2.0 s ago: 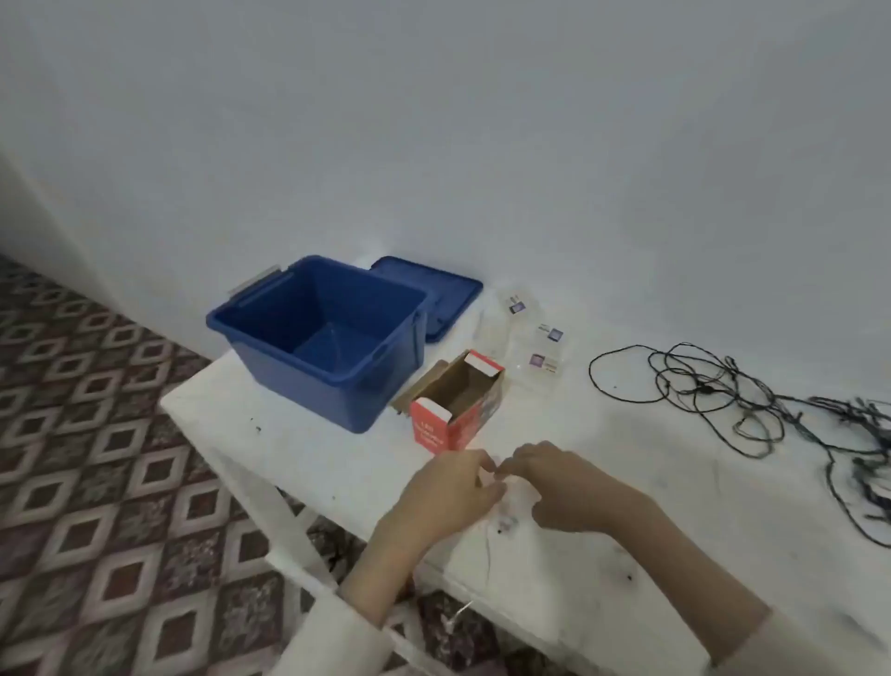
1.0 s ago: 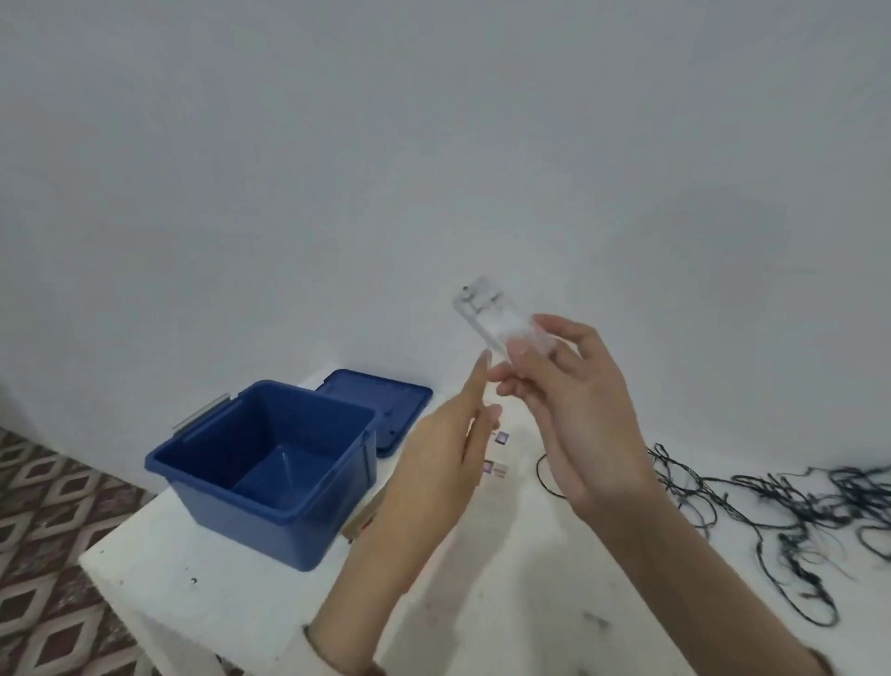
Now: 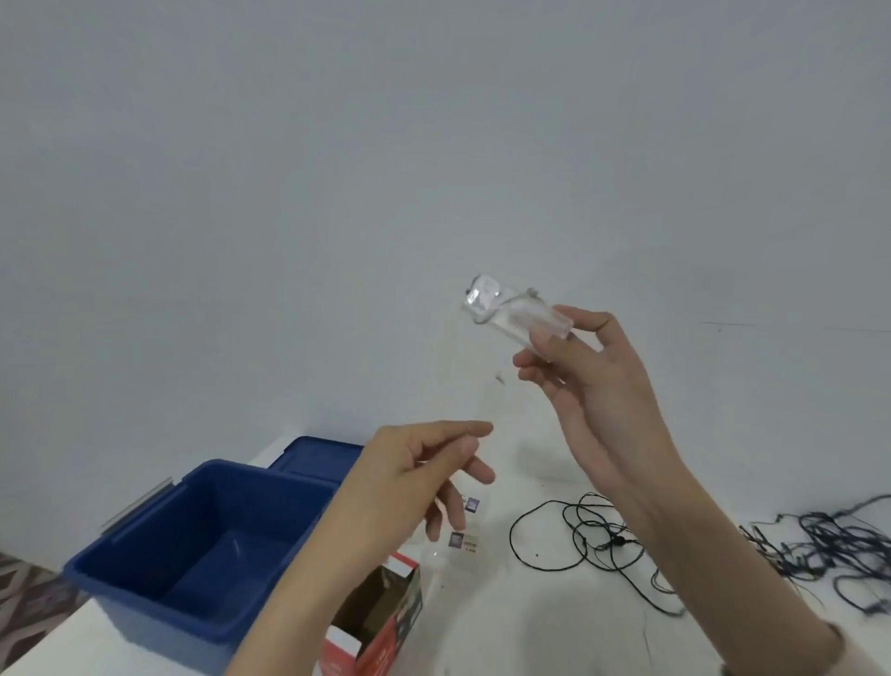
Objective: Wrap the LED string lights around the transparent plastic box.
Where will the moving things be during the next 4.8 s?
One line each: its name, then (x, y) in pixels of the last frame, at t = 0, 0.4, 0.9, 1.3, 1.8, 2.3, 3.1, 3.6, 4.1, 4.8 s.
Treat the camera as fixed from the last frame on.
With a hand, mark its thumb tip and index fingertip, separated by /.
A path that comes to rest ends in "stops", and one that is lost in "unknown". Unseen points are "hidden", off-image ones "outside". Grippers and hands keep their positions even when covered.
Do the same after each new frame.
LED string light with clear battery pack: (515, 314) (496, 438) (558, 317) (533, 446) (584, 371) (550, 472) (575, 420) (551, 470) (534, 513) (524, 533)
left hand: (470, 439)/(497, 420) (468, 357)/(468, 370) (505, 415)/(531, 395) (485, 396)/(487, 410) (542, 464)/(565, 452) (512, 456)/(516, 463) (517, 539)/(525, 519) (522, 475)/(545, 474) (545, 506)/(541, 522) (471, 481)/(470, 482)
right hand: (531, 335)/(553, 313) (517, 450)/(520, 418) (576, 336)/(596, 307) (549, 457)/(536, 430) (599, 385)/(614, 360) (562, 479)/(548, 458) (583, 433)/(588, 415) (590, 507)/(560, 463) (537, 555)/(551, 521) (526, 532)/(528, 559)

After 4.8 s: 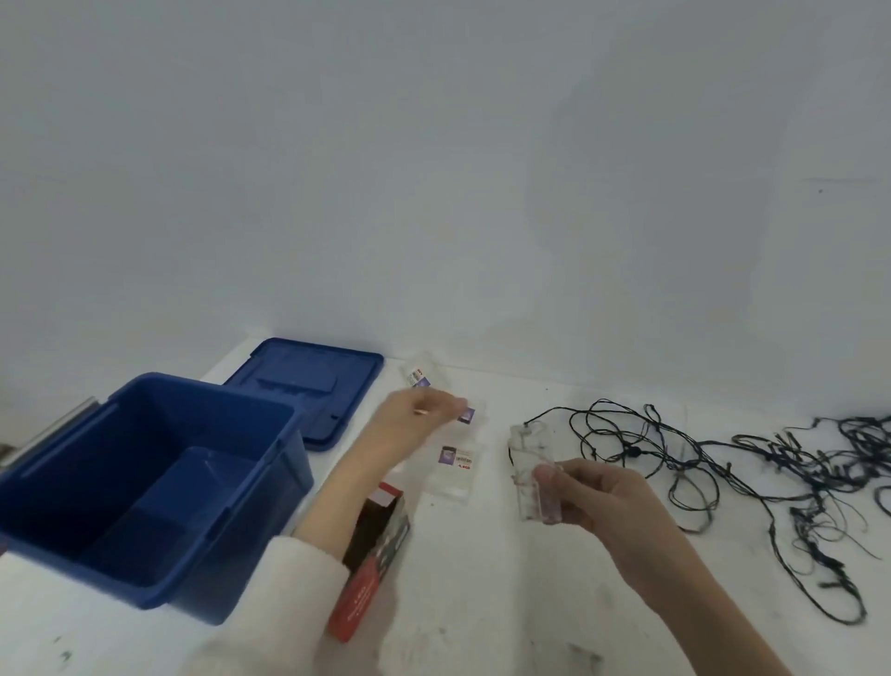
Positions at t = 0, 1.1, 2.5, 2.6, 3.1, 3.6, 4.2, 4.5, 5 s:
LED string light with clear battery pack: (535, 474) (565, 438) (705, 576) (727, 576) (704, 465) (671, 476) (650, 487) (631, 483) (630, 487)
transparent plastic box with purple label: (400, 440) (518, 440) (556, 451) (553, 447) (591, 461) (610, 469) (623, 473) (610, 468) (614, 473)
left hand: (465, 399)/(464, 398) (537, 436)/(530, 339) (588, 442)/(598, 440) (569, 446)/(575, 440) (564, 429)/(586, 397) (583, 411)/(580, 366) (595, 414)/(601, 369) (586, 416)/(604, 388) (589, 415)/(620, 398)
right hand: (537, 472)/(540, 506) (549, 451)/(547, 438) (682, 576)/(644, 525) (707, 582)/(655, 514) (652, 437)/(655, 470) (631, 450)/(628, 455) (654, 484)/(616, 467) (664, 510)/(647, 446) (664, 519)/(644, 494)

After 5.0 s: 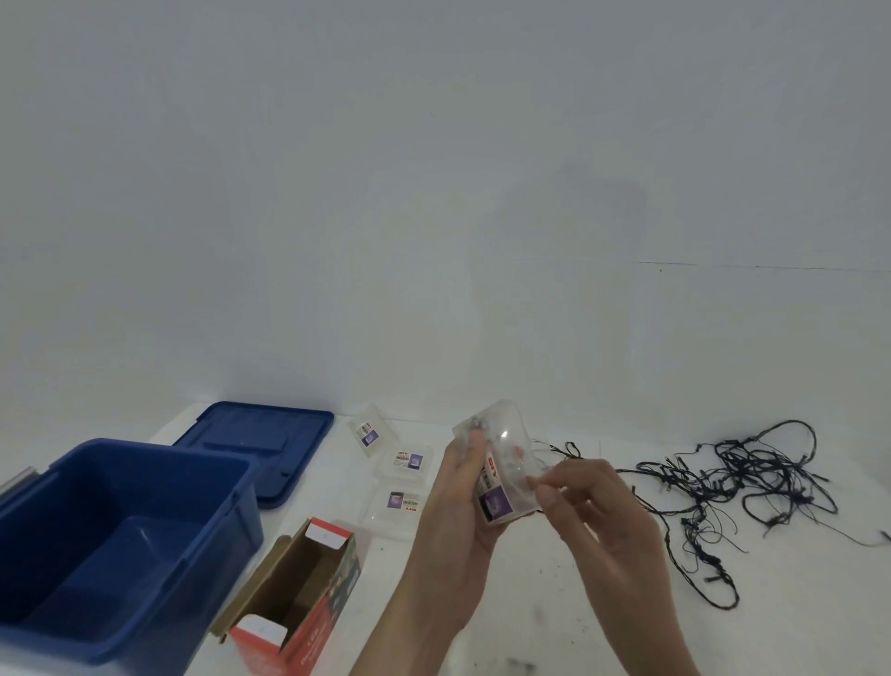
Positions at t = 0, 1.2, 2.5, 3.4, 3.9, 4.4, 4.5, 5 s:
LED string light with clear battery pack: (500, 463) (491, 462) (533, 538) (412, 596) (406, 614) stops
LED string light with clear battery pack: hidden hidden outside outside outside (551, 517) (545, 490) (542, 553)
transparent plastic box with purple label: (498, 463) (493, 464) (536, 537) (415, 592) (410, 612) stops
left hand: (491, 432)/(517, 422) (488, 425)/(485, 410) (530, 556)/(528, 479) (451, 595)/(424, 534) (500, 641)/outside (467, 482)/(488, 454) (497, 496)/(513, 453) (556, 505)/(561, 513)
right hand: (539, 498)/(530, 485) (545, 478)/(530, 439) (544, 560)/(523, 461) outside/(467, 652) outside (615, 569)/(551, 502) (585, 531)/(554, 485) (566, 554)/(544, 527)

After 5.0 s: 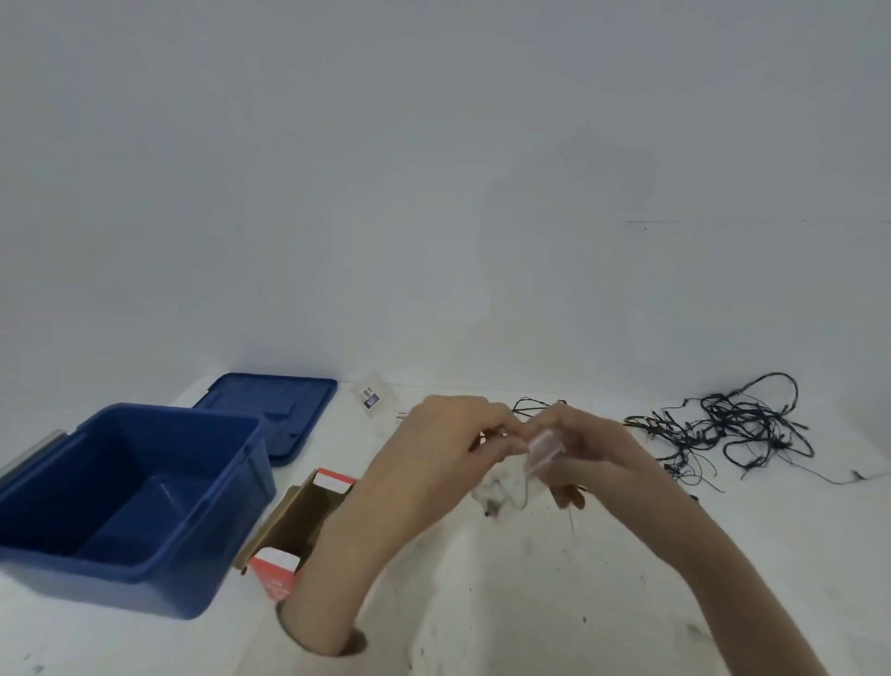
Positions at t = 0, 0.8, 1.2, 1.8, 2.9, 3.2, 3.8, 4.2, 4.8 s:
LED string light with clear battery pack: (517, 473) (535, 375) (513, 444) (534, 374) (516, 405) (540, 385) (510, 449) (517, 421) (515, 418)
left hand: (528, 430)/(534, 439) (522, 455)/(544, 430) (507, 385)/(526, 390) (513, 462)/(538, 436) (509, 441)/(522, 445) (524, 467)/(544, 442) (532, 385)/(529, 401) (492, 436)/(516, 440) (510, 445)/(521, 428)
right hand: (538, 473)/(518, 450) (543, 397)/(561, 369) (527, 461)/(530, 422) (562, 396)/(566, 362) (554, 426)/(538, 395) (563, 399)/(573, 374) (519, 471)/(526, 418) (559, 446)/(530, 415) (526, 442)/(545, 414)

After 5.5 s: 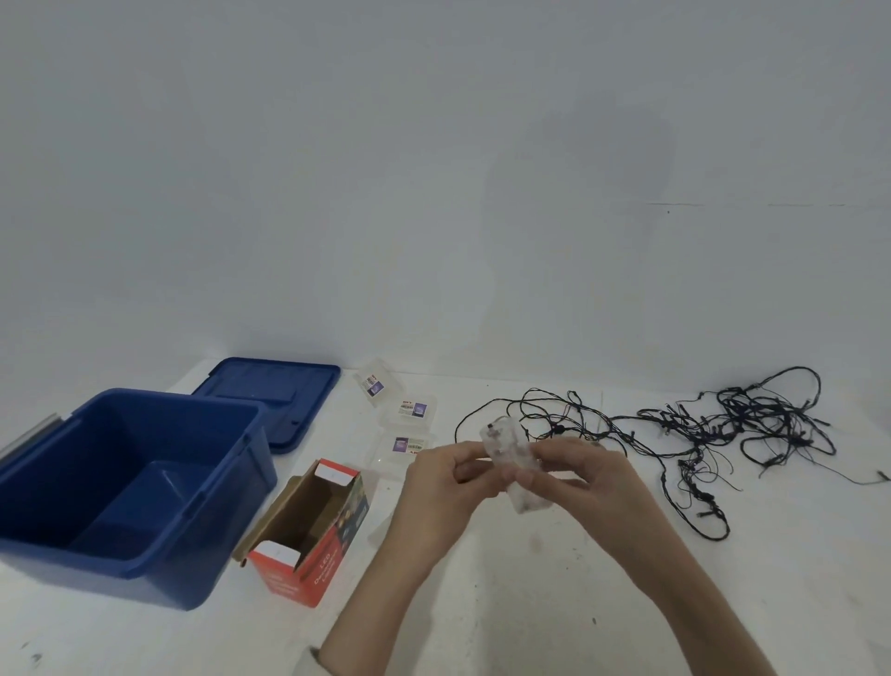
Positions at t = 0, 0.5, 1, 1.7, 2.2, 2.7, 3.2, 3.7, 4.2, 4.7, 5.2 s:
LED string light with clear battery pack: (517, 464) (501, 459) (514, 462) (553, 394) (560, 402) (562, 411) (562, 410) (562, 414) (542, 422) (508, 423) (504, 431)
transparent plastic box with purple label: (398, 452) (398, 452) (409, 447) (501, 435) (509, 437) (503, 455) (504, 456) (500, 443) (513, 420) (508, 425) (504, 433)
left hand: (517, 464)/(524, 450) (475, 475)/(497, 459) (441, 459)/(385, 410) (525, 483)/(501, 374) (531, 473)/(456, 353) (508, 472)/(474, 387) (493, 439)/(492, 399) (485, 430)/(475, 386) (498, 405)/(480, 359) (522, 422)/(486, 368) (482, 412)/(468, 368)
right hand: (514, 473)/(513, 454) (502, 465)/(505, 444) (517, 471)/(518, 451) (558, 399)/(543, 382) (568, 410)/(548, 397) (570, 426)/(550, 408) (570, 421)/(549, 404) (567, 421)/(555, 403) (549, 426)/(531, 415) (524, 434)/(518, 414) (547, 442)/(556, 400)

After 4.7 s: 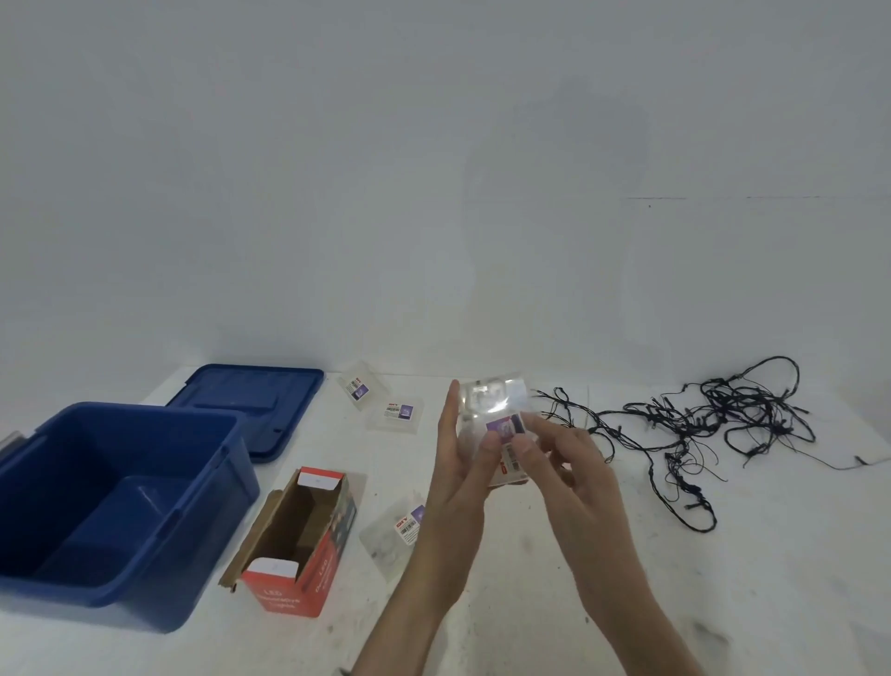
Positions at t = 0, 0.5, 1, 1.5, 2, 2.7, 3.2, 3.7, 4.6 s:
LED string light with clear battery pack: (494, 426) (491, 435) (481, 437) (476, 427) (485, 422) (484, 411) (528, 444) (492, 486) (408, 460)
transparent plastic box with purple label: (494, 431) (491, 438) (481, 439) (475, 427) (485, 423) (485, 412) (534, 444) (495, 484) (408, 457)
left hand: (509, 426)/(471, 370) (468, 417)/(452, 371) (465, 417)/(450, 371) (459, 409)/(497, 396) (466, 404)/(454, 361) (468, 395)/(451, 348) (540, 482)/(496, 367) (500, 518)/(501, 432) (435, 470)/(406, 439)
right hand: (511, 438)/(505, 417) (535, 444)/(543, 401) (534, 442)/(531, 403) (515, 472)/(500, 427) (510, 444)/(548, 366) (511, 455)/(511, 360) (551, 488)/(543, 371) (510, 514)/(480, 406) (525, 525)/(510, 472)

